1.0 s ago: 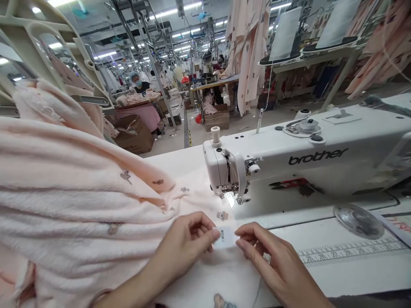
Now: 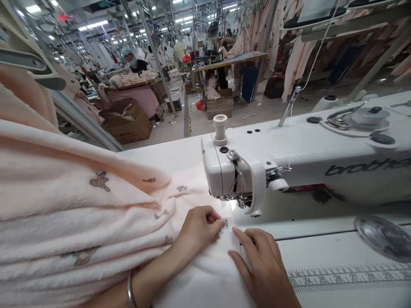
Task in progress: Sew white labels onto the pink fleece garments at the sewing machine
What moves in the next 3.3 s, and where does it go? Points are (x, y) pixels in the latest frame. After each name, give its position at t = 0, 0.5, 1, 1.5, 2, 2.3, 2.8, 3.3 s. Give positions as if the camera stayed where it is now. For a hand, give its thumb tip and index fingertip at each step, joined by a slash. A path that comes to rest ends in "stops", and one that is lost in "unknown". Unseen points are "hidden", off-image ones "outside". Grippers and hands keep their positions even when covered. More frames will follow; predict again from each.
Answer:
white printed label: (228, 225) (228, 224) (227, 224) (227, 225) (229, 224) (228, 223) (222, 208) (223, 206)
left hand: (225, 221)/(221, 226) (224, 220)/(220, 225) (223, 221)/(221, 225) (221, 262)/(231, 232) (220, 258)/(229, 232) (220, 258)/(231, 231) (212, 242)/(221, 217) (213, 237)/(220, 214)
right hand: (236, 249)/(236, 230) (235, 251)/(233, 228) (235, 251)/(232, 229) (237, 249)/(234, 230) (241, 248)/(240, 228) (236, 249)/(234, 227) (228, 230)/(223, 214) (230, 226)/(224, 210)

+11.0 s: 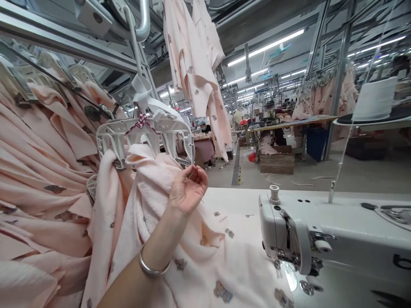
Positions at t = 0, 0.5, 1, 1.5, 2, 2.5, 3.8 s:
white printed label: hidden (266, 279) outside outside (277, 280) (286, 293) (282, 291)
pink fleece garment: (173, 244) (173, 244) (173, 244) (173, 244) (189, 228) stops
left hand: (192, 168)/(193, 168) (260, 282)/(257, 282) outside outside (276, 274)/(273, 280) (282, 284)/(277, 290) (274, 303)/(280, 288)

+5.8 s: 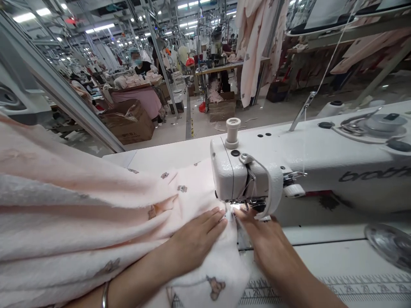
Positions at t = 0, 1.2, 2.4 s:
pink fleece garment: (106, 222) (101, 225) (113, 218)
left hand: (207, 235)/(227, 223) (208, 233)/(226, 219) (213, 221)/(224, 212)

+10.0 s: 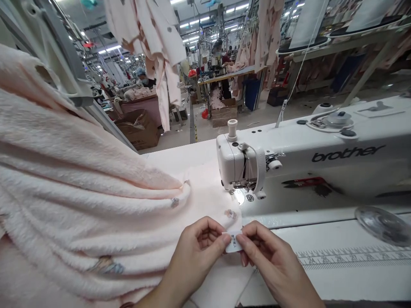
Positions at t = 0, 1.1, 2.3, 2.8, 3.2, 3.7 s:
white printed label: (234, 242) (232, 209) stops
pink fleece garment: (103, 205) (128, 209) (132, 208) (130, 210) (130, 207) (133, 207)
left hand: (233, 236)/(226, 242) (229, 204)/(227, 208) (229, 206)/(228, 210) (226, 209)/(227, 204) (232, 239)/(237, 216) (230, 236)/(237, 216)
right hand: (240, 235)/(242, 251) (243, 227)/(247, 220) (244, 231)/(240, 212) (245, 229)/(240, 212) stops

